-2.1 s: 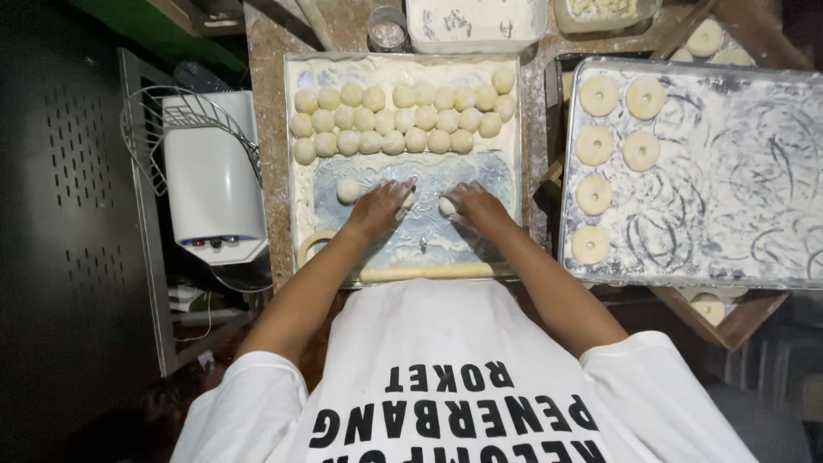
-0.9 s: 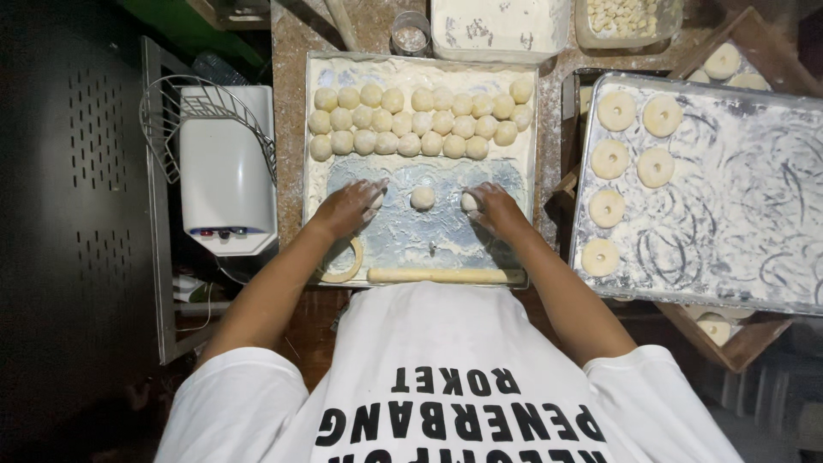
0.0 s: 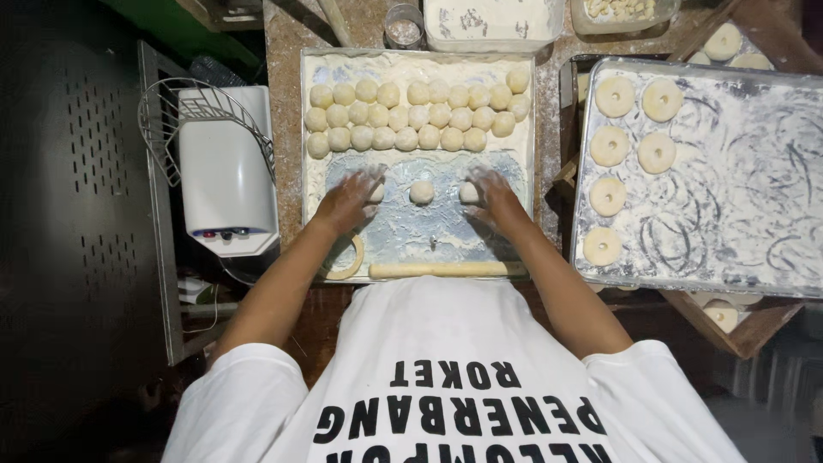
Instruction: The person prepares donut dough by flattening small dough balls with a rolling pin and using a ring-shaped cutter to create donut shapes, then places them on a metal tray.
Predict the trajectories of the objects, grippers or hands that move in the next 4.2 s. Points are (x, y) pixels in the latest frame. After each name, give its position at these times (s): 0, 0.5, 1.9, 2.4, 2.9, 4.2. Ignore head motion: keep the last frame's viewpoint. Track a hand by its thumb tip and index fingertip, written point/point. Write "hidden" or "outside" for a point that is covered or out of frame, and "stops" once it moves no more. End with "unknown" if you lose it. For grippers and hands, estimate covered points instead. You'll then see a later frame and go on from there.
wooden rolling pin: (445, 269) (439, 270) (431, 189) (431, 203) (435, 207) (427, 232)
left hand: (379, 208)/(380, 174) (383, 254)/(370, 229) (404, 171)/(390, 137) (421, 193)/(391, 154) (424, 217)/(393, 168) (378, 205)/(357, 180)
right hand: (473, 215)/(470, 175) (492, 276)/(496, 272) (460, 172)/(477, 144) (464, 201)/(490, 168) (464, 206)/(493, 177) (471, 206)/(482, 180)

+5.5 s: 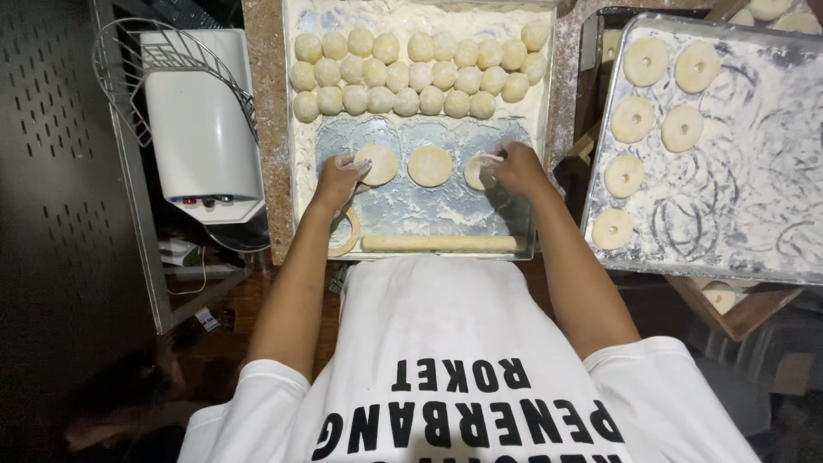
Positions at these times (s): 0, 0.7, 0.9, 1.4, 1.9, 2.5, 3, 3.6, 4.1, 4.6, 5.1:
round dough piece: (375, 163) (377, 165) (377, 165) (377, 165) (377, 165) (377, 165) (377, 165) (376, 185) (369, 186) (368, 180) (373, 184)
round dough piece: (482, 171) (495, 158) stops
wooden rolling pin: (440, 243) (440, 243) (440, 246) (436, 162) (438, 170) (444, 225) (452, 231) stops
ring-shaped dough cutter: (334, 231) (334, 231) (334, 231) (334, 231) (334, 231) (332, 227) (360, 174) (371, 184) stops
left hand: (368, 162)/(360, 157) (356, 166)/(345, 160) (392, 248)/(382, 232) (407, 186)/(385, 133) (411, 197)/(387, 143) (358, 249)/(332, 194) (384, 196)/(356, 148) (394, 215)/(370, 160) (385, 215)/(360, 165) (385, 209)/(353, 159) (388, 210)/(360, 164)
right hand: (494, 171)/(492, 155) (494, 194)/(501, 166) (499, 256)/(491, 238) (480, 197)/(494, 156) (459, 184)/(500, 143) (458, 233)/(465, 207) (462, 233)/(475, 222) (463, 230)/(478, 220) (459, 237)/(476, 218) (465, 231)/(486, 210) (466, 239)/(482, 216)

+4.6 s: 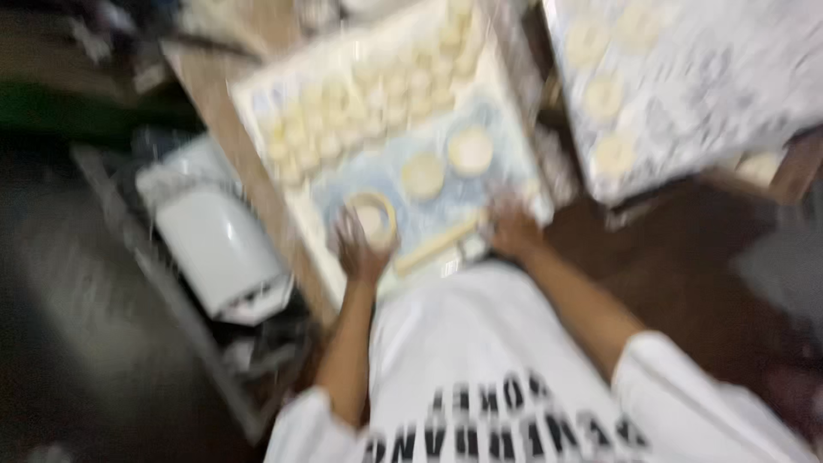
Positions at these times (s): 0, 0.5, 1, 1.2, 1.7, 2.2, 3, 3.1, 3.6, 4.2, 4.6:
round dough piece: (369, 220) (375, 223) (377, 214) (368, 210) (377, 209) (380, 189) (357, 200) stops
round dough piece: (422, 176) (422, 176) (422, 176) (422, 176) (422, 176) (422, 176) (413, 178) (434, 197) (435, 214) (415, 156) (429, 186)
wooden rolling pin: (463, 229) (465, 231) (459, 226) (465, 225) (463, 226) (469, 212) (473, 232) (470, 232) (462, 257) (480, 219) (470, 238)
ring-shaped dough cutter: (368, 220) (372, 221) (375, 212) (366, 208) (376, 209) (377, 191) (405, 182) (425, 202) (424, 223) (407, 164) (413, 196)
left hand: (397, 235)/(351, 206) (400, 235)/(358, 207) (400, 227)/(363, 204) (396, 221)/(349, 193) (399, 223)/(366, 196) (408, 207)/(364, 176) (432, 198)/(393, 158) (450, 228)/(431, 180) (444, 249)/(430, 198) (432, 198)/(404, 161) (438, 214)/(411, 173)
right hand: (478, 223)/(488, 195) (482, 229)/(488, 201) (475, 223)/(481, 206) (480, 225)/(488, 201) (478, 228)/(484, 199) (475, 212)/(485, 196) (477, 233)/(486, 218) (477, 233)/(485, 216) (470, 256)/(478, 238) (487, 227)/(494, 210) (481, 241)/(486, 217)

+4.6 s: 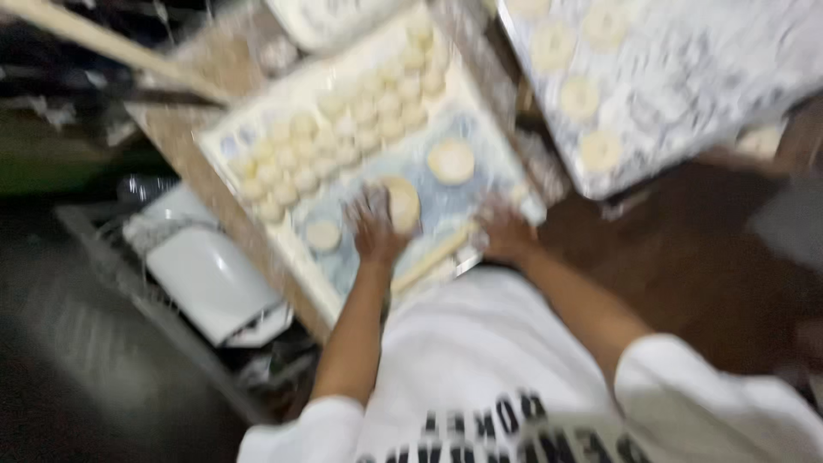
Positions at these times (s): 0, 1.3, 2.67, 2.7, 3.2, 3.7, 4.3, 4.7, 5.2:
round dough piece: (323, 235) (323, 235) (323, 235) (323, 235) (323, 235) (323, 235) (323, 235) (323, 235) (342, 228)
round dough piece: (397, 203) (380, 169) (380, 169) (380, 169) (380, 169) (380, 169) (399, 181) (408, 184) (405, 192)
round dough piece: (450, 161) (467, 171) (471, 154) (475, 168) (461, 174) (460, 148) stops
wooden rolling pin: (458, 239) (467, 241) (476, 229) (471, 245) (473, 268) (476, 243) (466, 244) stops
ring-shaped dough cutter: (393, 206) (458, 182) (465, 164) (469, 176) (454, 180) (446, 167) (394, 190) (401, 188) (354, 213)
small metal hole cutter: (443, 257) (443, 257) (443, 257) (443, 257) (443, 257) (443, 257) (443, 257) (453, 262) (464, 268)
left hand: (420, 221)/(385, 185) (460, 213)/(459, 165) (478, 198)/(464, 152) (481, 209)/(475, 157) (469, 197)/(449, 161) (473, 192)/(430, 154) (428, 201)/(374, 176) (427, 210)/(386, 171) (390, 211)/(320, 211)
right hand: (470, 240)/(471, 216) (477, 243)/(478, 214) (473, 237)/(474, 221) (471, 238)/(470, 219) (477, 252)/(478, 240) (469, 233)/(476, 226) (482, 230)/(486, 224) (480, 237)/(481, 226) (458, 272)/(463, 259)

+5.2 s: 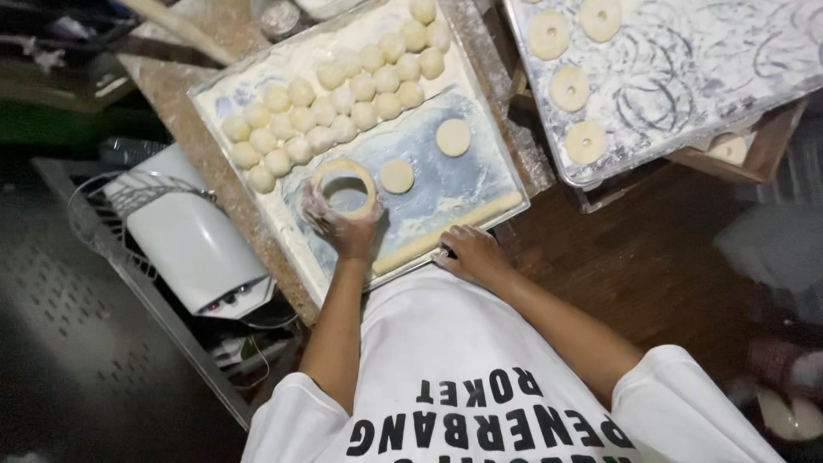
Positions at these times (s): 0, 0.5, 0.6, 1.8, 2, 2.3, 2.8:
round dough piece: (336, 198) (345, 200) (328, 182) stops
ring-shaped dough cutter: (345, 190) (341, 200) (332, 195) (340, 266) stops
small metal hole cutter: (445, 250) (453, 238) (457, 231) (319, 196) (320, 196) (320, 195) (373, 189)
left hand: (380, 193)/(311, 183) (373, 210)/(321, 184) (363, 202)/(305, 186) (319, 184)/(329, 182) (323, 184)/(331, 181) (325, 182)/(332, 182) (377, 180)/(385, 180)
right hand: (438, 261)/(445, 249) (445, 249)/(446, 241) (448, 242)/(447, 234) (435, 228)/(424, 213) (431, 227)/(425, 215) (432, 224)/(425, 214) (453, 209)/(463, 214)

